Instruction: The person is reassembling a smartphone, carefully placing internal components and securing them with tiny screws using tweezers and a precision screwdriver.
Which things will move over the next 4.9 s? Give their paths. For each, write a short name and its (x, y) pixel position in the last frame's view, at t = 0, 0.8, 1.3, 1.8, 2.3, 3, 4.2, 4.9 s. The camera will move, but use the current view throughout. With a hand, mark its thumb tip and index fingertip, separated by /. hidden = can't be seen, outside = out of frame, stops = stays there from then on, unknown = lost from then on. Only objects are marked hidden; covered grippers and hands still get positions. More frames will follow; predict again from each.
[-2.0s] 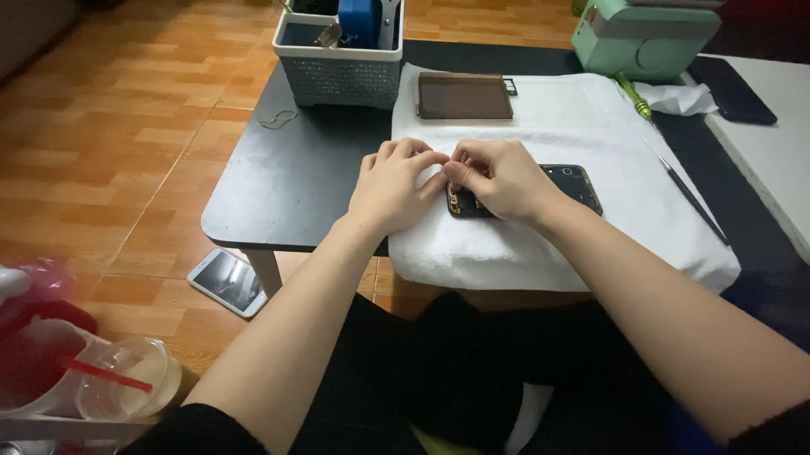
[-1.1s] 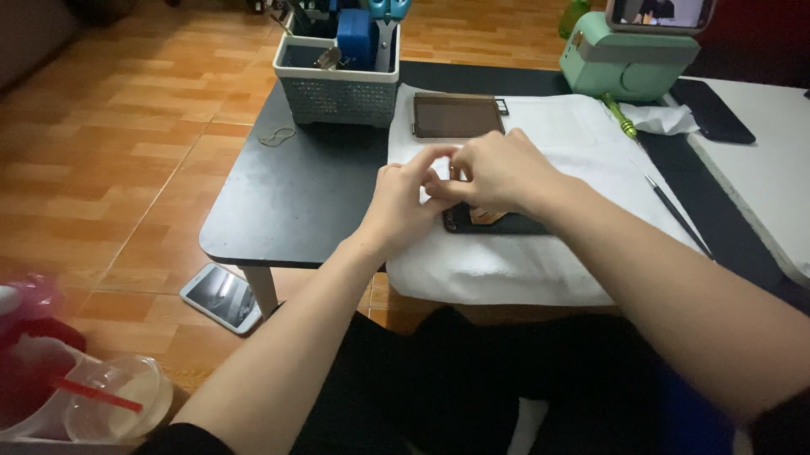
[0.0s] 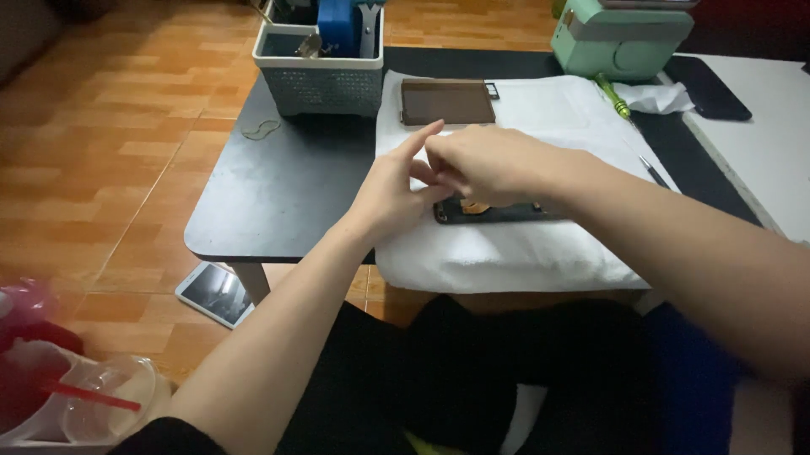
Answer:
small silver precision screwdriver: hidden (439, 168) (435, 167) (430, 166) (426, 165) (440, 178) (557, 178) (647, 173)
left hand: (451, 191)/(443, 122) (441, 191)/(438, 140) (450, 194)/(441, 144) (437, 199)/(444, 147) (434, 204)/(444, 152) (429, 216)/(433, 145) (447, 228)/(435, 140) (401, 124)/(400, 115)
right hand: (448, 182)/(445, 174) (441, 178)/(441, 173) (435, 177)/(446, 181) (444, 186)/(451, 185) (446, 194)/(450, 191) (446, 189)/(444, 189) (523, 160)/(528, 173) (634, 153)/(631, 186)

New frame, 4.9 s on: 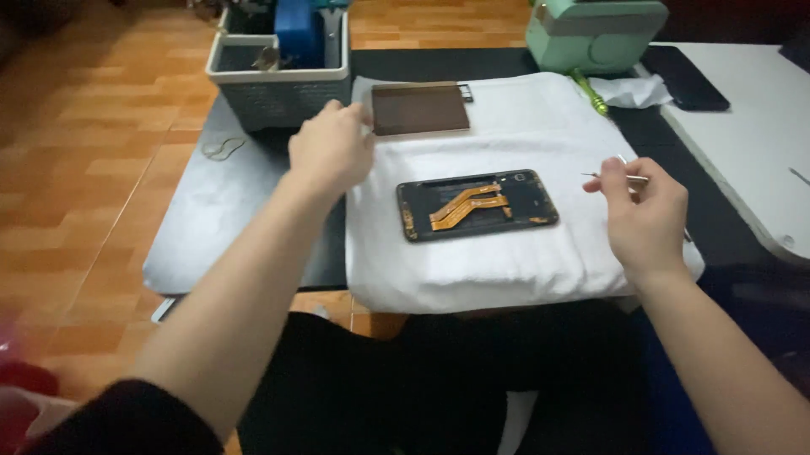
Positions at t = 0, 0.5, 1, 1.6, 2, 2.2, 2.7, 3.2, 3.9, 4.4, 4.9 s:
small silver precision screwdriver: (623, 178) (638, 198) (626, 201) (620, 203) (620, 204) (618, 204) (618, 204) (620, 202) (606, 159) (534, 200) (562, 203)
left hand: (369, 135)/(368, 125) (362, 129)/(381, 127) (373, 129)/(378, 129) (376, 132)/(375, 120) (367, 127)/(376, 122) (374, 135)/(381, 116) (375, 129)/(363, 125) (391, 115)/(397, 108) (499, 185)/(512, 170) (506, 235)/(519, 176) (499, 239)/(501, 231)
right hand: (609, 158)/(608, 191) (624, 182)/(616, 214) (612, 185)/(602, 213) (607, 189)/(602, 221) (605, 189)/(601, 219) (604, 189)/(600, 223) (603, 190)/(600, 224) (604, 189)/(605, 215) (596, 152)/(593, 159) (521, 202)/(524, 203) (549, 197)/(551, 202)

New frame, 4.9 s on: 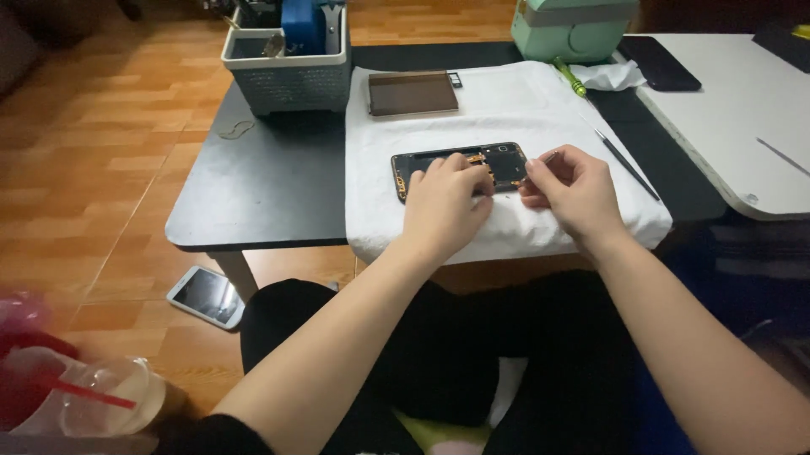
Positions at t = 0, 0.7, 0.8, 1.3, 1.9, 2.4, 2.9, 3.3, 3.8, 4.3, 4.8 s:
small silver precision screwdriver: (539, 168) (545, 162) (545, 163) (537, 168) (521, 170) (517, 159) (517, 160) (520, 158) (523, 158) (520, 161) (547, 154)
left hand: (484, 204)/(485, 196) (508, 202)/(502, 192) (509, 203)/(502, 188) (491, 181)/(492, 176) (500, 197)/(502, 178) (500, 193)/(499, 173) (497, 191)/(500, 170) (493, 188)/(499, 169) (493, 190)/(499, 167) (494, 188)/(493, 158) (498, 184)/(476, 147)
right hand: (527, 163)/(530, 169) (533, 154)/(538, 163) (534, 154)/(537, 163) (531, 158)/(532, 166) (507, 165)/(511, 171) (507, 159)/(507, 165) (507, 157)/(508, 159) (507, 153)/(508, 161) (507, 155)/(505, 169) (508, 153)/(502, 169) (551, 136)/(547, 146)

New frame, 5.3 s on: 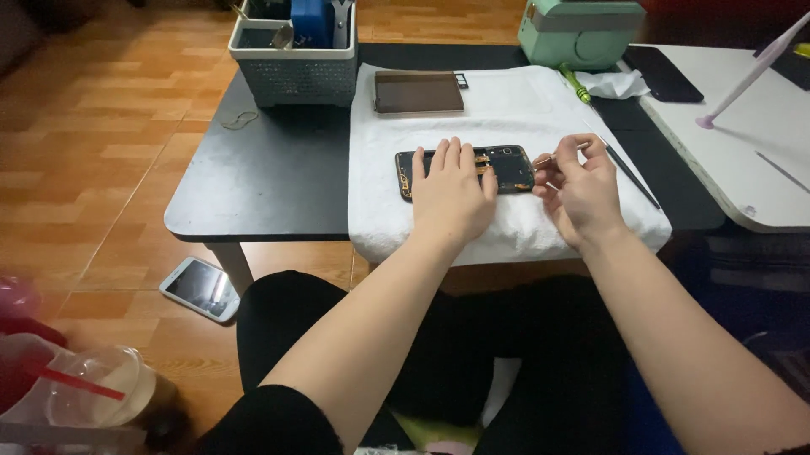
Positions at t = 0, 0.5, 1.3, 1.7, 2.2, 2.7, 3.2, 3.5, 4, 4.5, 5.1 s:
small silver precision screwdriver: (557, 155) (554, 155) (542, 161) (547, 152) (538, 148) (502, 145) (501, 143) (500, 142) (496, 145) (497, 143) (513, 139)
left hand: (491, 170)/(469, 150) (488, 170)/(470, 150) (497, 171)/(471, 151) (480, 179)/(461, 147) (347, 136)/(359, 119) (352, 137)/(364, 124) (355, 137)/(368, 124) (354, 137)/(368, 124) (364, 139)/(377, 130) stops
right hand: (566, 135)/(567, 149) (558, 132)/(558, 151) (542, 141)/(543, 152) (542, 133)/(544, 144) (530, 135)/(535, 139) (492, 136)/(496, 143) (491, 140)/(495, 146) (487, 144)/(499, 153) (480, 117)/(507, 154) (490, 135)/(525, 164) (507, 133)/(509, 127)

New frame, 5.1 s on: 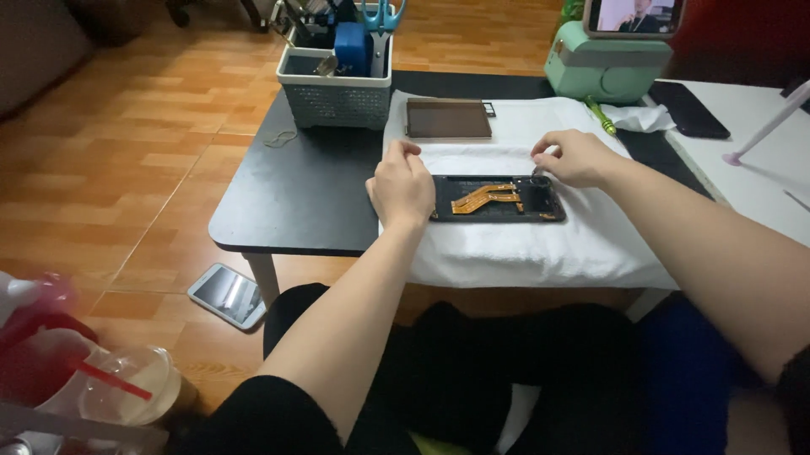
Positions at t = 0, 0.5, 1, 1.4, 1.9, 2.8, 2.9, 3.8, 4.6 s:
small silver precision screwdriver: (540, 164) (537, 151) (531, 165) (532, 167) (529, 169) (524, 180) (523, 180) (516, 173) (515, 182)
left hand: (407, 159)/(419, 153) (442, 172)/(448, 170) stops
right hand: (536, 159)/(537, 152) (528, 160)/(540, 137) (525, 170)/(527, 164) (528, 171)/(526, 164) (524, 176)/(526, 169) (527, 173)/(535, 181) (529, 172)/(538, 186) (513, 163)/(540, 188) (518, 168)/(532, 178)

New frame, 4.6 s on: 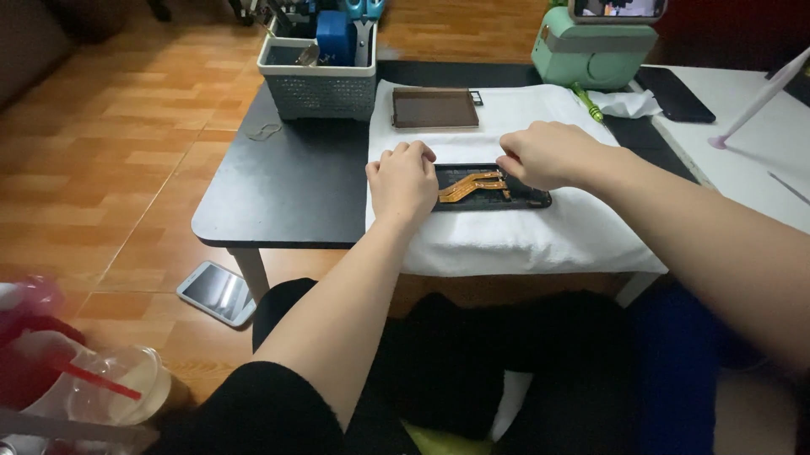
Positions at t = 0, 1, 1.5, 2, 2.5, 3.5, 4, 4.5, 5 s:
small silver precision screwdriver: (502, 171) (504, 170) (500, 174) (542, 161) (543, 163) (542, 164) (520, 141) (472, 144) (458, 161)
left hand: (424, 161)/(434, 162) (424, 162)/(433, 163) (421, 159)/(429, 160) (397, 125)/(400, 121) (405, 127)/(408, 122) (410, 119)/(411, 112) (435, 156)/(440, 139) (426, 168)/(431, 152) (431, 171)/(431, 154)
right hand: (505, 156)/(519, 167) (503, 162)/(517, 159) (504, 162)/(512, 161) (527, 159)/(533, 167) (530, 162)/(530, 172) (531, 165)/(531, 161) (508, 132)/(509, 142) (465, 136)/(464, 140) (447, 154)/(448, 160)

